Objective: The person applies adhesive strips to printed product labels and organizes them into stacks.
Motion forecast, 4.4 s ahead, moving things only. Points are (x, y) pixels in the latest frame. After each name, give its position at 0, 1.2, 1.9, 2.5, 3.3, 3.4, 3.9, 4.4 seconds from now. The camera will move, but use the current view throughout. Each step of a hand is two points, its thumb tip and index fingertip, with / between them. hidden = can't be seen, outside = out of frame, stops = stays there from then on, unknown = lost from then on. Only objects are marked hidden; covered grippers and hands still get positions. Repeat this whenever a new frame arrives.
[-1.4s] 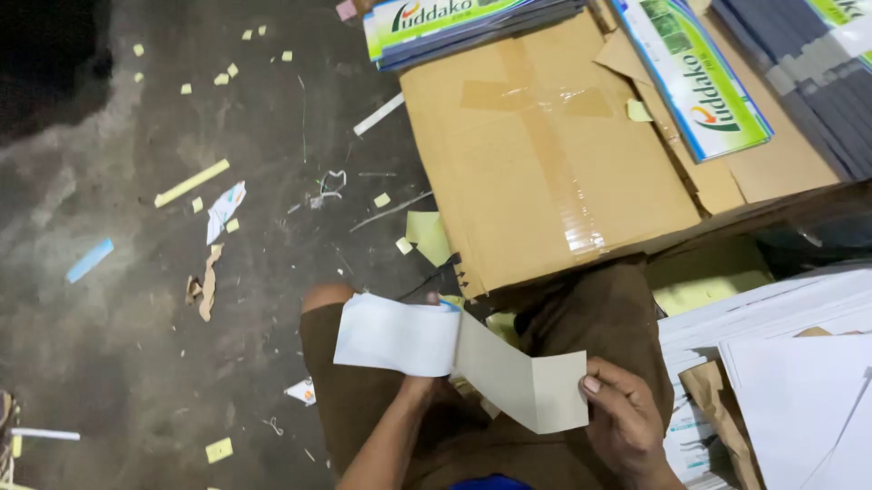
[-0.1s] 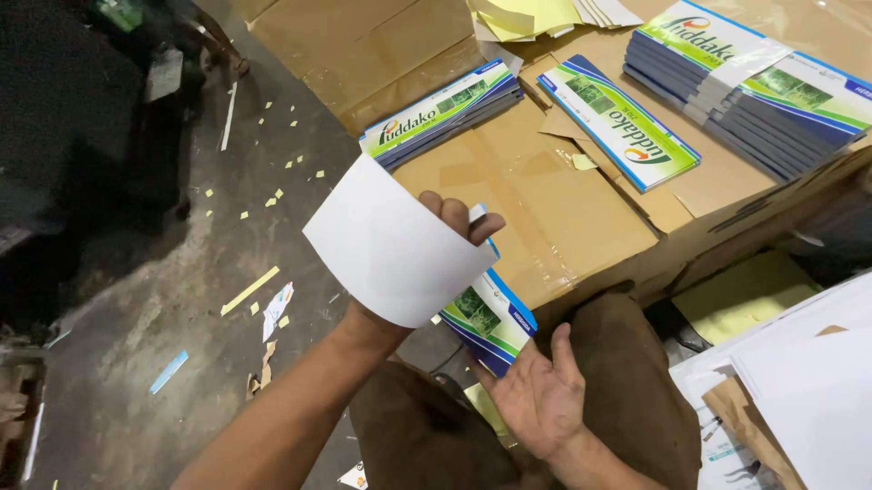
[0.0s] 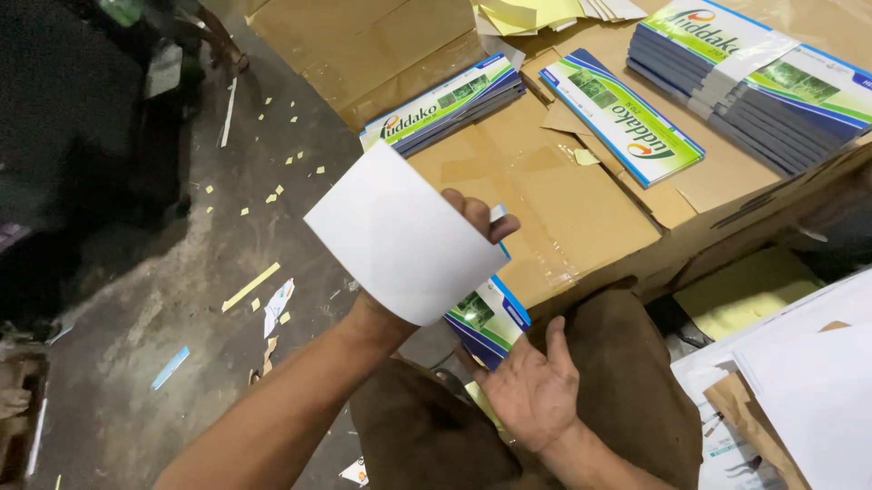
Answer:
stack of Puddako product labels: (463, 289) (491, 305) (545, 227) (558, 230) (548, 266) (554, 269) (544, 272) (541, 270)
left hand: (517, 248)/(478, 257) (525, 227)/(496, 235) (434, 224)/(432, 219) (456, 245)/(447, 235) (461, 268)/(448, 259) (463, 268)/(450, 259) (454, 274)/(438, 252) (449, 270)/(432, 252)
right hand: (563, 315)/(483, 304) (542, 312)/(479, 303) (628, 232)/(640, 212) (640, 233)/(651, 209) (628, 31)/(627, 24) (645, 19)/(646, 13) (627, 51)/(629, 38) (615, 20)/(625, 4)

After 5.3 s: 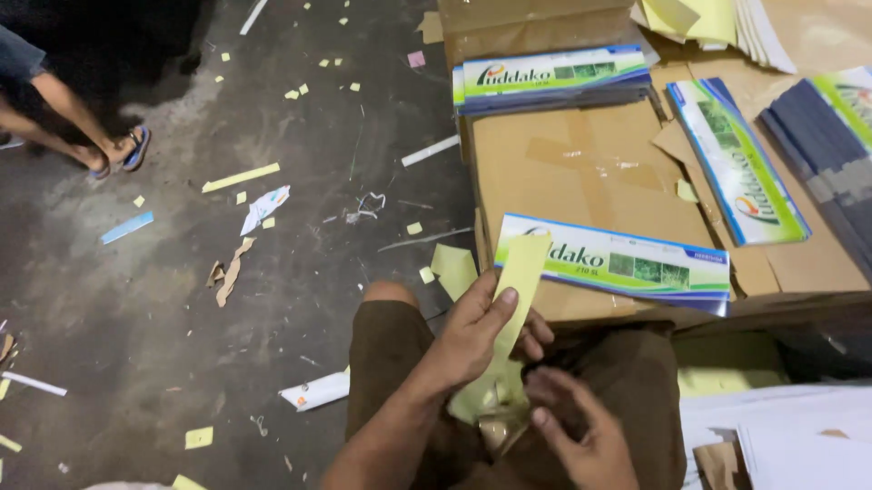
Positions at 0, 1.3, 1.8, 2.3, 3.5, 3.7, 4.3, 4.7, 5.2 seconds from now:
stack of Puddako product labels: (613, 264) (613, 264) (613, 264) (613, 264) (610, 251) (606, 249) (648, 218) (632, 224) (632, 235)
yellow-backed white adhesive strip: (515, 299) (532, 397) (495, 348) (544, 302) (814, 356) (806, 361) (830, 311) (604, 283) (612, 274)
left hand: (511, 289)/(532, 271) (545, 382)/(544, 403) (549, 389)/(547, 346) (630, 402)/(645, 390) (661, 295)/(712, 212) (657, 295)/(704, 216) (696, 257)/(723, 159) (684, 269)/(721, 176) (710, 282)/(731, 164)
right hand: (538, 413)/(543, 372) (562, 388)/(571, 387) (586, 395)/(585, 354) (613, 409)/(612, 392) (780, 427)/(771, 415) (776, 424)/(766, 412) (733, 353)/(747, 343) (605, 327)/(626, 303) (689, 321)/(730, 300)

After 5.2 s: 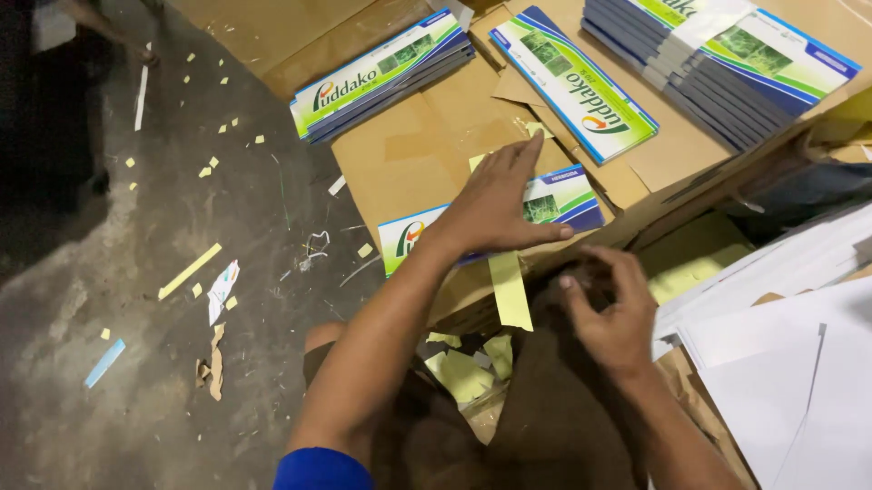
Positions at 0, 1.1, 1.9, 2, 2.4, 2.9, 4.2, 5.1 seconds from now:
left hand: (566, 239)/(537, 128) (399, 282)/(382, 205) (378, 260)/(381, 257) (378, 260)/(380, 257) (425, 202)/(425, 194) (487, 163)/(477, 151) (491, 314)/(489, 297) (473, 303)/(471, 285)
right hand: (566, 280)/(588, 247) (582, 246)/(536, 157) (595, 206)/(599, 189) (596, 204)/(600, 188) (560, 266)/(567, 270) (528, 297)/(527, 297) (507, 301)/(506, 289) (490, 300)/(489, 289)

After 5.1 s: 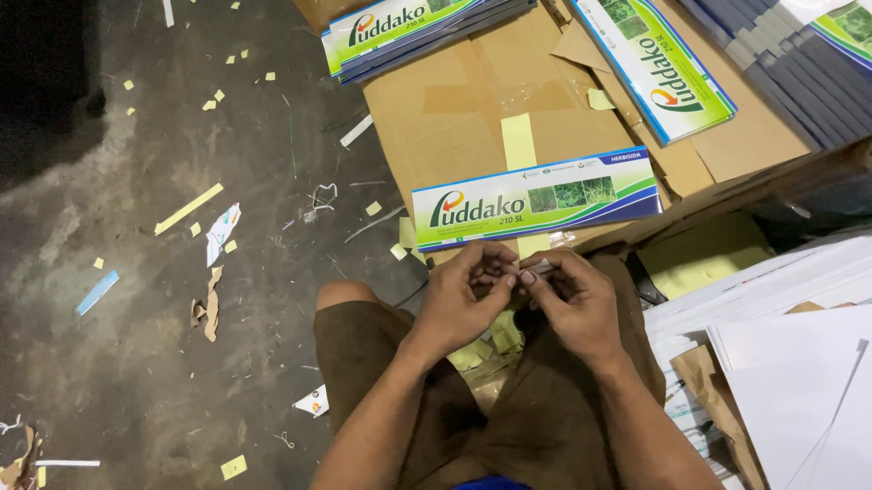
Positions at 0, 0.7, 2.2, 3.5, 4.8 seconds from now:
left hand: (511, 279)/(511, 260) (516, 278)/(508, 263) (518, 275)/(507, 262) (528, 272)/(516, 248) (504, 282)/(516, 250)
right hand: (527, 278)/(527, 266) (530, 275)/(529, 267) (531, 276)/(531, 266) (563, 295)/(540, 288) (547, 275)/(550, 258)

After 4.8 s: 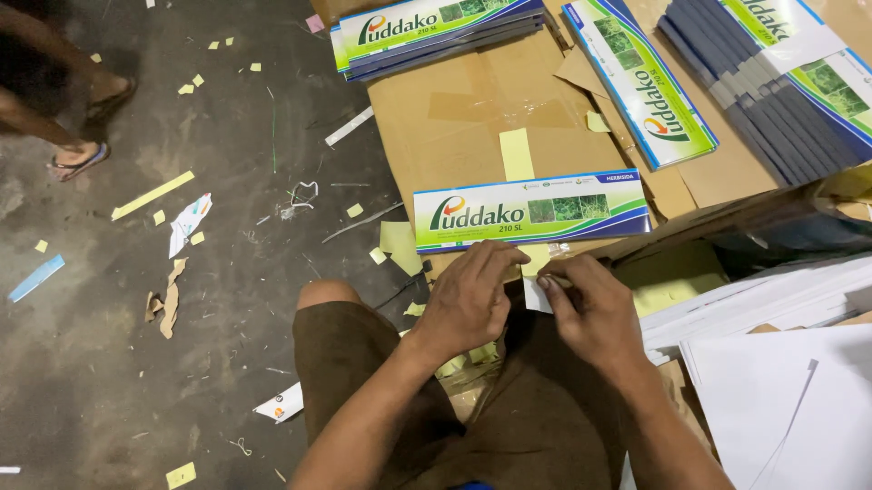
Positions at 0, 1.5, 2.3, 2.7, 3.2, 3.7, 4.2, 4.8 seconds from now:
left hand: (504, 287)/(519, 256) (431, 251)/(396, 186) (413, 243)/(415, 227) (484, 254)/(489, 222) (513, 262)/(509, 255) (515, 253)/(513, 246) (513, 251)/(507, 243) (511, 251)/(513, 231)
right hand: (545, 282)/(550, 266) (662, 236)/(678, 196) (638, 240)/(647, 216) (637, 241)/(646, 212) (626, 182)/(613, 163) (529, 148)/(518, 131) (544, 240)/(528, 222) (555, 249)/(528, 226)

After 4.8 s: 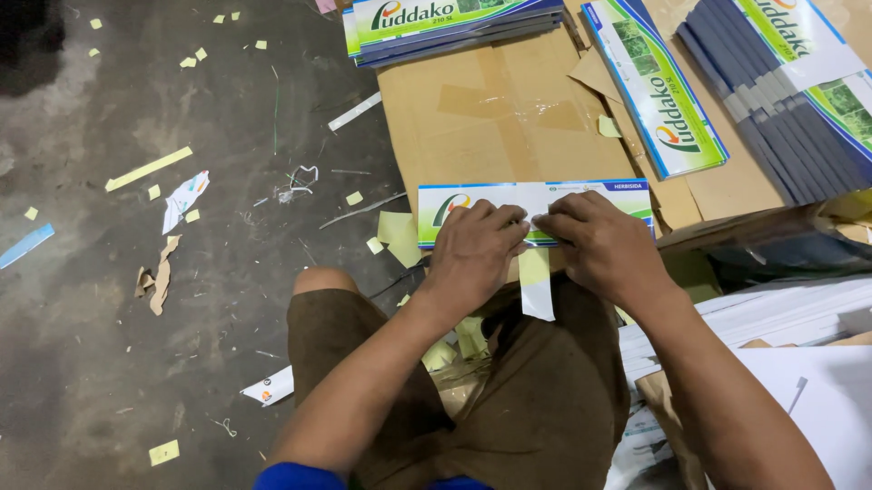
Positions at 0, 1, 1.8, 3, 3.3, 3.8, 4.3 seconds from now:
yellow-backed white adhesive strip: (534, 249) (539, 226) (539, 217) (536, 217) (537, 221) (534, 215) (539, 223)
left hand: (524, 249)/(528, 229) (525, 254)/(523, 229) (526, 238)/(519, 234) (531, 241)/(532, 214) (533, 245)/(531, 196) (517, 233)/(501, 158) (487, 235)/(489, 197)
right hand: (568, 250)/(543, 225) (556, 232)/(567, 218) (548, 211)/(559, 193) (538, 193)/(553, 184) (540, 184)/(556, 181) (565, 171)/(567, 150) (574, 241)/(567, 209)

